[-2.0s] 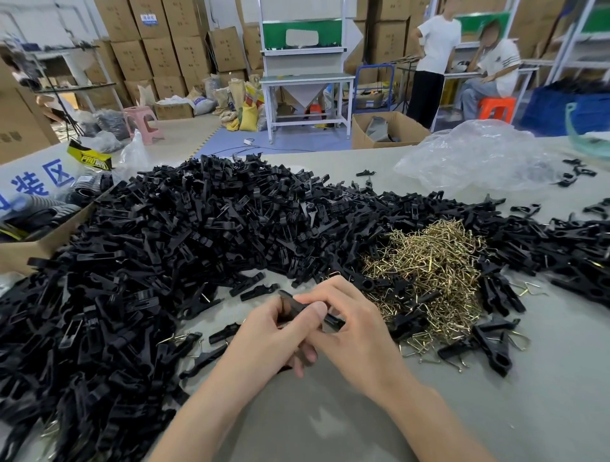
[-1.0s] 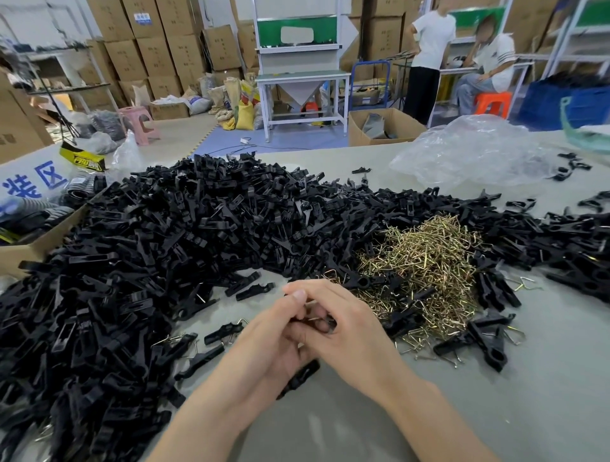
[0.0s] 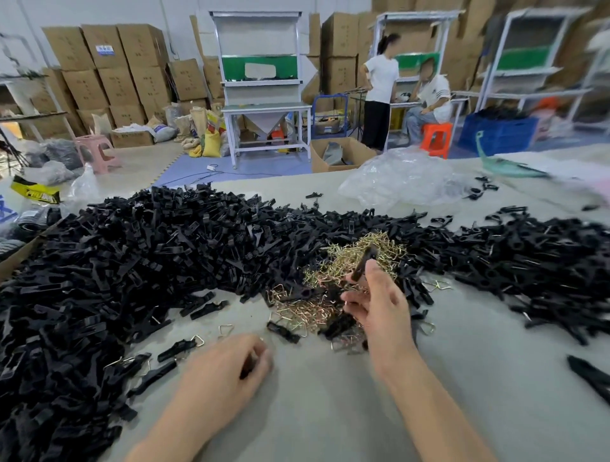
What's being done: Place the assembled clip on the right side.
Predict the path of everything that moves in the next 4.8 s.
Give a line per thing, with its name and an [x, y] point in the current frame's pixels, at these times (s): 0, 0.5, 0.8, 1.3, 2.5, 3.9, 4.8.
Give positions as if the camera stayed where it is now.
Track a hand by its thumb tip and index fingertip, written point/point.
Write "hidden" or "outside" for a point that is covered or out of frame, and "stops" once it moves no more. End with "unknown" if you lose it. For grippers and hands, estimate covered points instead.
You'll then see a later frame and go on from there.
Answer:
black plastic clip half: [248, 366] [227, 348] [214, 337] [191, 318] [247, 310] [247, 308] [251, 304]
black plastic clip half: [177, 350] [177, 350] [169, 322] hidden [245, 312] [249, 312] [258, 297]
left hand: [273, 352]/[264, 361] [241, 322]/[242, 353] [201, 317]/[178, 322] [223, 304]/[230, 314] [245, 322]/[248, 307] [243, 319]/[250, 305] [234, 313]/[240, 301]
right hand: [367, 264]/[352, 269] [411, 248]/[393, 246] [274, 301]/[263, 287] [248, 316]/[239, 297] [256, 320]/[248, 292] [254, 320]/[250, 284] [266, 305]/[262, 288]

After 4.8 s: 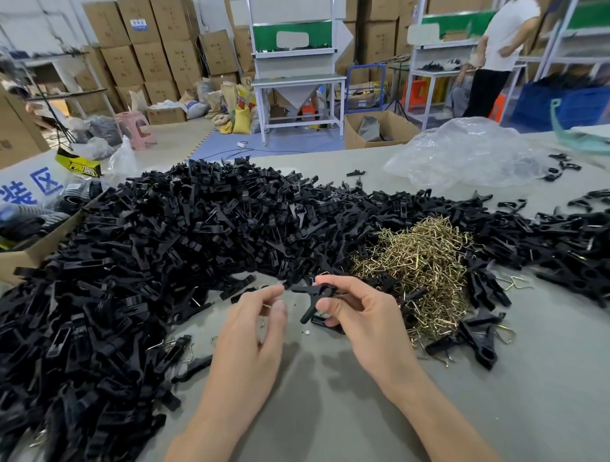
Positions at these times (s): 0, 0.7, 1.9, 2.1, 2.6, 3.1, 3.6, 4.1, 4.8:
black plastic clip half: [313, 305] [315, 294] [359, 276] [363, 278] [371, 275] [334, 290] [327, 295] stops
black plastic clip half: [307, 289] [299, 304] [296, 277] [299, 180] hidden hidden hidden hidden hidden
black plastic clip half: hidden hidden hidden hidden [321, 264] [295, 299] [307, 287] [316, 291] [311, 286]
left hand: [280, 305]/[285, 291] [303, 314]/[318, 317] [298, 266]/[316, 280] [314, 179]/[304, 179] [327, 263]/[319, 255] [295, 296]/[298, 277] [306, 298]/[306, 275] [311, 300]/[316, 289] [303, 294]/[307, 285]
right hand: [316, 298]/[314, 279] [311, 300]/[312, 282] [357, 268]/[352, 272] [364, 266]/[360, 274] [367, 265]/[364, 265] [330, 289]/[322, 274] [325, 291]/[320, 278] [321, 294]/[320, 275] [323, 293]/[317, 267]

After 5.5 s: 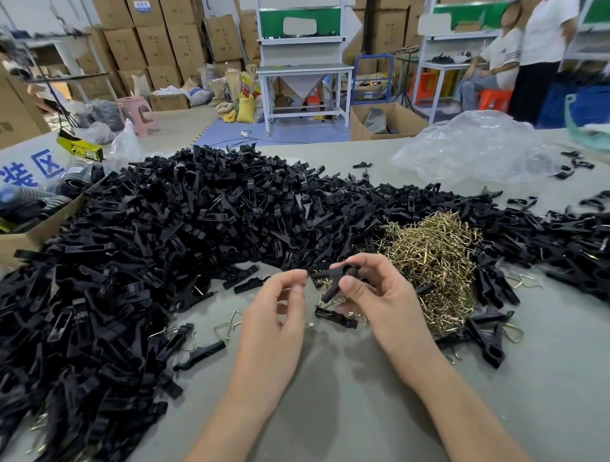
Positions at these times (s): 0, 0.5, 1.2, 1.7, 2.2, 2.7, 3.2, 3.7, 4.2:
black plastic clip half: [336, 285] [374, 263] [332, 279] [320, 292] [308, 298] [309, 298] [308, 298] [307, 298] [365, 281]
black plastic clip half: [329, 273] [370, 253] [329, 267] [315, 283] [303, 292] [304, 295] [304, 296] [304, 296] [371, 270]
brass wire spring: hidden hidden [302, 273] [307, 288] hidden hidden hidden hidden hidden
left hand: [300, 286]/[314, 277] [318, 298]/[325, 288] [296, 275]/[303, 274] [303, 281]/[315, 290] [335, 280]/[335, 305] [342, 297]/[344, 316] [338, 315]/[346, 320] [337, 310]/[344, 313] [325, 280]/[348, 300]
right hand: [340, 280]/[341, 265] [381, 257]/[380, 238] [333, 285]/[339, 263] [314, 303]/[323, 282] [302, 312]/[306, 292] [301, 325]/[297, 291] [298, 332]/[297, 304] [304, 327]/[305, 272] [356, 285]/[356, 268]

